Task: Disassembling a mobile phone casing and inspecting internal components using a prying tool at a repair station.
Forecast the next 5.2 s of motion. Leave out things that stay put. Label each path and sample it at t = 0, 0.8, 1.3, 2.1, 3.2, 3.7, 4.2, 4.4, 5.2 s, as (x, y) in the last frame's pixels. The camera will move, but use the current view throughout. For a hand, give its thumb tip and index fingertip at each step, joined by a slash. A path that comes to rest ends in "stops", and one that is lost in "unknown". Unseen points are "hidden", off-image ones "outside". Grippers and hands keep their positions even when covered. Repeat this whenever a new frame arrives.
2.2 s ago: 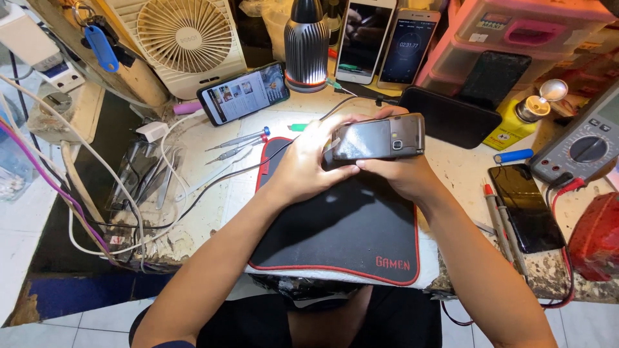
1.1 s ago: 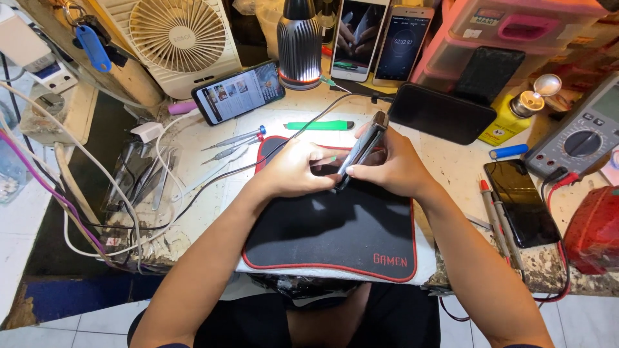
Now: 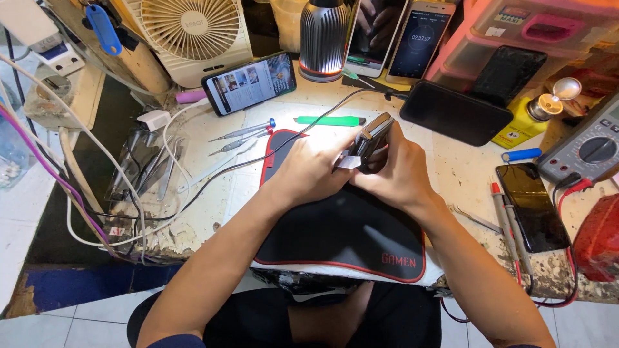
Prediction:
gray folding keyboard phone: (369, 140) (381, 143) (382, 132) (381, 134) (391, 138) (391, 143) (385, 140) (380, 136) (385, 134)
silver phone battery cover: hidden (370, 138) (370, 141) (376, 146) (385, 151) (391, 157) (387, 154) (383, 154) (327, 104)
flat metal prying tool: (348, 161) (339, 147) (341, 143) (351, 147) hidden hidden hidden hidden (292, 173)
left hand: (350, 169)/(362, 125) (348, 158)/(355, 123) (341, 133)/(347, 130) (348, 151)/(345, 161) (354, 159)/(353, 178) (368, 174)/(358, 193) (363, 169)/(351, 187) (362, 166)/(353, 179) (322, 117)/(323, 147)
right hand: (349, 169)/(376, 142) (355, 155)/(388, 116) (378, 157)/(374, 124) (418, 111)/(372, 110) (431, 113)/(377, 113) (425, 110)/(364, 122) (419, 110)/(363, 121) (415, 109)/(364, 118) (427, 111)/(378, 118)

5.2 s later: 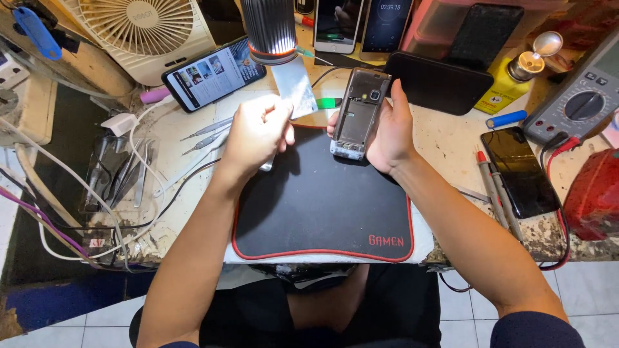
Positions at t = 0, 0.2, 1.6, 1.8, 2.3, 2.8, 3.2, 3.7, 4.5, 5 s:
gray folding keyboard phone: (359, 113) (355, 118) (352, 118) (354, 118) (354, 123) (351, 123) (353, 122) (350, 128) (353, 125) (387, 100)
silver phone battery cover: (294, 87) (291, 86) (296, 90) (295, 89) (294, 89) (295, 88) (294, 88) (295, 88) (308, 113) (333, 153)
flat metal prying tool: (267, 164) (268, 163) hidden hidden hidden hidden hidden hidden (273, 173) (283, 188)
left hand: (291, 101)/(296, 134) (285, 100)/(292, 131) (286, 102)/(291, 131) (286, 102)/(290, 130) (286, 101)/(290, 130) (285, 102)/(290, 130) (285, 101)/(289, 131) (286, 102)/(289, 130) (304, 126)/(301, 148) (315, 158)/(308, 174)
right hand: (399, 83)/(349, 96) (394, 86)/(344, 98) (382, 86)/(338, 100) (371, 86)/(339, 99) (346, 114)/(343, 101) (343, 115)/(343, 98) (345, 113)/(345, 99) (337, 123)/(340, 107) (346, 114)/(341, 99) (412, 81)/(388, 67)

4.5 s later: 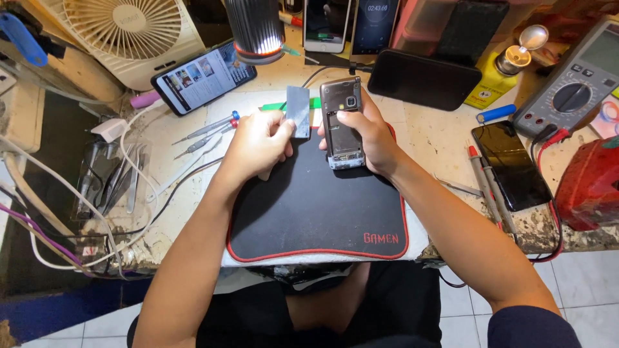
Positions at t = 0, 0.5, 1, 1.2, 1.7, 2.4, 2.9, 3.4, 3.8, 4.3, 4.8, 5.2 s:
gray folding keyboard phone: (343, 124) (376, 98) (373, 99) (371, 100) (347, 116) (349, 117) (348, 117) (343, 124) (321, 145) (311, 145) (258, 107) (256, 106)
silver phone battery cover: (298, 112) (325, 152) (324, 157) (325, 157) (320, 173) (320, 173) (320, 173) (320, 173) (322, 174) (326, 176) (329, 178) (357, 170)
flat metal prying tool: (265, 173) (276, 189) (286, 184) (288, 186) (284, 186) (285, 185) (284, 185) (282, 185) (282, 182) (282, 182) (297, 181) (372, 162)
left hand: (295, 126)/(293, 148) (307, 157)/(301, 174) (305, 155)/(296, 168) (305, 156)/(295, 167) (310, 158)/(305, 153) (325, 161)/(321, 159) (320, 160)/(317, 160) (317, 163)/(317, 161) (294, 125)/(305, 119) (294, 118)/(300, 115) (225, 80)/(233, 92) (224, 79)/(230, 90)
right hand: (336, 113)/(331, 97) (400, 78)/(377, 65) (406, 76)/(367, 69) (404, 75)/(363, 72) (375, 88)/(337, 87) (379, 83)/(336, 96) (380, 86)/(336, 92) (368, 98)/(328, 101) (337, 127)/(307, 118) (342, 119)/(313, 114) (314, 198)/(301, 177) (385, 165)/(377, 159)

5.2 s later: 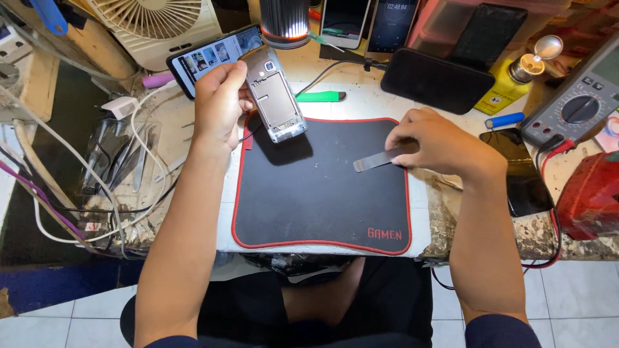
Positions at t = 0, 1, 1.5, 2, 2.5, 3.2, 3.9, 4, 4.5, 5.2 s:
gray folding keyboard phone: (273, 95) (269, 91) (273, 93) (273, 94) (277, 102) (263, 79) (287, 95) (292, 96) (317, 108) (323, 114)
silver phone battery cover: (371, 164) (445, 147) stops
flat metal prying tool: (383, 159) (424, 149) stops
left hand: (243, 65)/(249, 77) (240, 64)/(245, 77) (242, 66)/(248, 77) (242, 65)/(249, 79) (245, 74)/(246, 83) (226, 57)/(233, 72) (257, 65)/(261, 68) (261, 66)/(268, 68) (314, 93)/(312, 77) (325, 143)/(325, 98)
right hand: (395, 163)/(387, 156) (320, 160)/(319, 167) (343, 147)/(340, 157) (318, 188)/(318, 190) (278, 256)/(286, 266) (312, 160)/(307, 129) (321, 151)/(319, 161) (327, 132)/(327, 120) (317, 150)/(323, 116) (309, 165)/(324, 116)

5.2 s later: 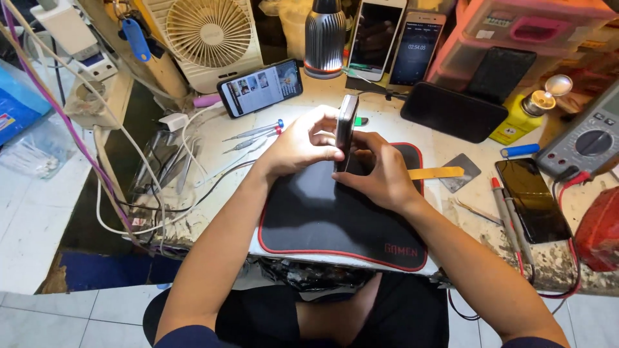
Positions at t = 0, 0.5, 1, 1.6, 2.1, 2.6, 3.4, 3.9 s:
gray folding keyboard phone: (345, 133) (348, 141) (351, 147) (351, 149) (348, 154) (348, 154) (345, 147) (339, 154)
left hand: (346, 159)/(348, 120) (343, 158)/(346, 124) (339, 152)/(349, 128) (329, 152)/(344, 137) (323, 155)/(333, 150) (322, 156)/(341, 147) (341, 168)/(347, 136) (312, 104)/(327, 124)
right hand: (331, 178)/(346, 136) (342, 183)/(343, 147) (359, 191)/(345, 168) (372, 193)/(353, 161) (371, 205)/(348, 151) (371, 208)/(345, 144) (342, 193)/(346, 151) (349, 182)/(351, 146)

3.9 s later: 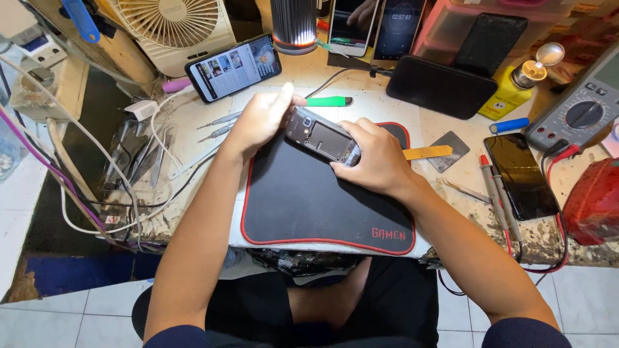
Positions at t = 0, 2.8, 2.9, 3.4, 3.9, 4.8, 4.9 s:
gray folding keyboard phone: (322, 136) (321, 158) stops
left hand: (290, 84)/(308, 105) (302, 102)/(291, 132) (301, 104)/(290, 132) (301, 104)/(287, 130) (300, 105)/(288, 129) (301, 103)/(295, 130) (302, 103)/(295, 130)
right hand: (334, 165)/(336, 127) outside outside outside outside outside outside

